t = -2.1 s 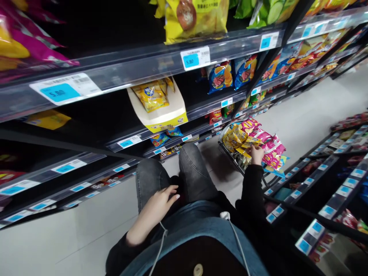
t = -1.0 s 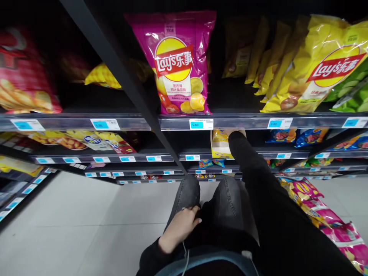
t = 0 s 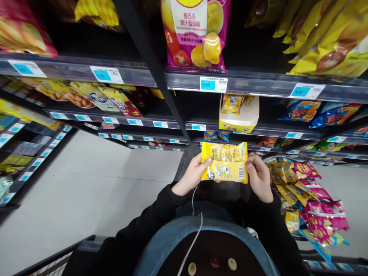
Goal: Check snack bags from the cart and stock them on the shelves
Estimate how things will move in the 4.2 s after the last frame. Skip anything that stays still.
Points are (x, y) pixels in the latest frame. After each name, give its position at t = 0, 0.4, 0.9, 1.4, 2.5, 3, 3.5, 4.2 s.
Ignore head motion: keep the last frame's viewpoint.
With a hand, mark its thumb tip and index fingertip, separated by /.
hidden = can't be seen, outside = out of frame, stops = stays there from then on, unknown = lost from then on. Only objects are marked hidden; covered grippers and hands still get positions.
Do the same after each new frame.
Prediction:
small yellow snack bag: (224, 162) (221, 168) (221, 174) (224, 175) (224, 171) (225, 175) (225, 170) (223, 172)
left hand: (213, 160)/(217, 154) (213, 173)/(206, 148) (218, 178)/(215, 174) (219, 179)/(220, 179) (212, 167)/(213, 161) (208, 169)/(208, 173) (210, 167)/(203, 154) (211, 169)/(207, 165)
right hand: (247, 162)/(245, 167) (236, 176)/(238, 162) (231, 182)/(235, 180) (233, 181)/(231, 182) (238, 175)/(242, 167) (248, 183)/(241, 185) (240, 174)/(247, 171) (233, 177)/(232, 174)

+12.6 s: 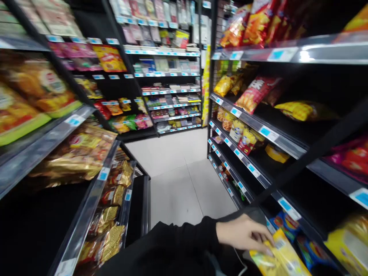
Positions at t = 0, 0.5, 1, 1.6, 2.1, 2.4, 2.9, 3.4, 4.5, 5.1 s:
small yellow snack bag: (280, 258) (294, 266) (302, 275) outside outside outside outside outside hidden hidden
left hand: (271, 260)/(273, 246) (278, 237)/(272, 238) (288, 253)/(287, 253) (301, 266)/(292, 226) (304, 270)/(298, 264) (312, 275)/outside outside outside (277, 266)/(271, 266) outside

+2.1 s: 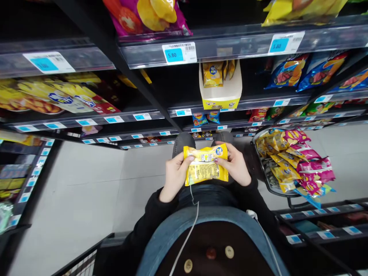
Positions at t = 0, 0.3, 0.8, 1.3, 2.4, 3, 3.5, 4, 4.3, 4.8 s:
small yellow snack bag: (206, 164) (208, 166) (208, 168) (228, 165) hidden hidden hidden hidden hidden hidden
small yellow snack bag: (212, 74) (212, 74) (212, 74) (212, 74) (212, 74) (212, 74) (211, 78) (210, 82) (200, 128) (212, 158)
left hand: (193, 156)/(195, 152) (194, 154)/(197, 161) (200, 164)/(200, 161) (215, 159)/(212, 161) (197, 161)/(198, 163) (208, 159)/(208, 160) (195, 165)/(197, 166) (192, 159)/(195, 159) (198, 143)/(211, 151) (208, 160)/(204, 143)
right hand: (214, 160)/(216, 145) (218, 162)/(216, 155) (227, 161)/(217, 163) (247, 166)/(238, 162) unknown

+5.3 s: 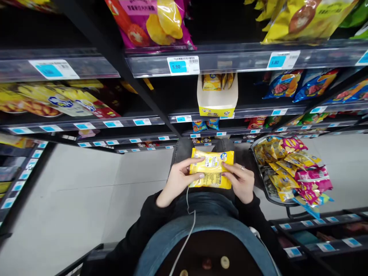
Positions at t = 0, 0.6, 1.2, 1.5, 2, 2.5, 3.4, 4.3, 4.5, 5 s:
small yellow snack bag: (212, 169) (210, 169) (210, 170) (210, 171) (210, 177) (215, 180) (204, 181) (209, 180) (209, 181) (206, 184)
left hand: (205, 176)/(204, 161) (202, 171)/(205, 164) (203, 170)/(204, 171) (201, 167)/(198, 173) (201, 171)/(198, 174) (201, 179)/(200, 177) (194, 175)/(183, 182) (198, 181)/(198, 169) (203, 185)/(204, 171) (197, 186)/(197, 182)
right hand: (224, 171)/(221, 166) (224, 169)/(220, 173) (221, 167)/(219, 170) (221, 169)/(221, 174) (222, 171)/(219, 176) (225, 171)/(223, 172) (214, 174)/(220, 172) (216, 173)/(216, 169) (216, 176)/(216, 170) (221, 171)/(218, 174)

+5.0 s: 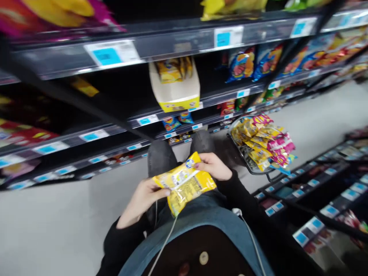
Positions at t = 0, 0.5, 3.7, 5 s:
small yellow snack bag: (184, 183) (201, 172) hidden hidden
left hand: (173, 190)/(174, 184) (181, 176)/(191, 173) (166, 165)/(169, 161) (178, 169)/(170, 156)
right hand: (193, 167)/(193, 170) (219, 158)/(213, 162) unknown

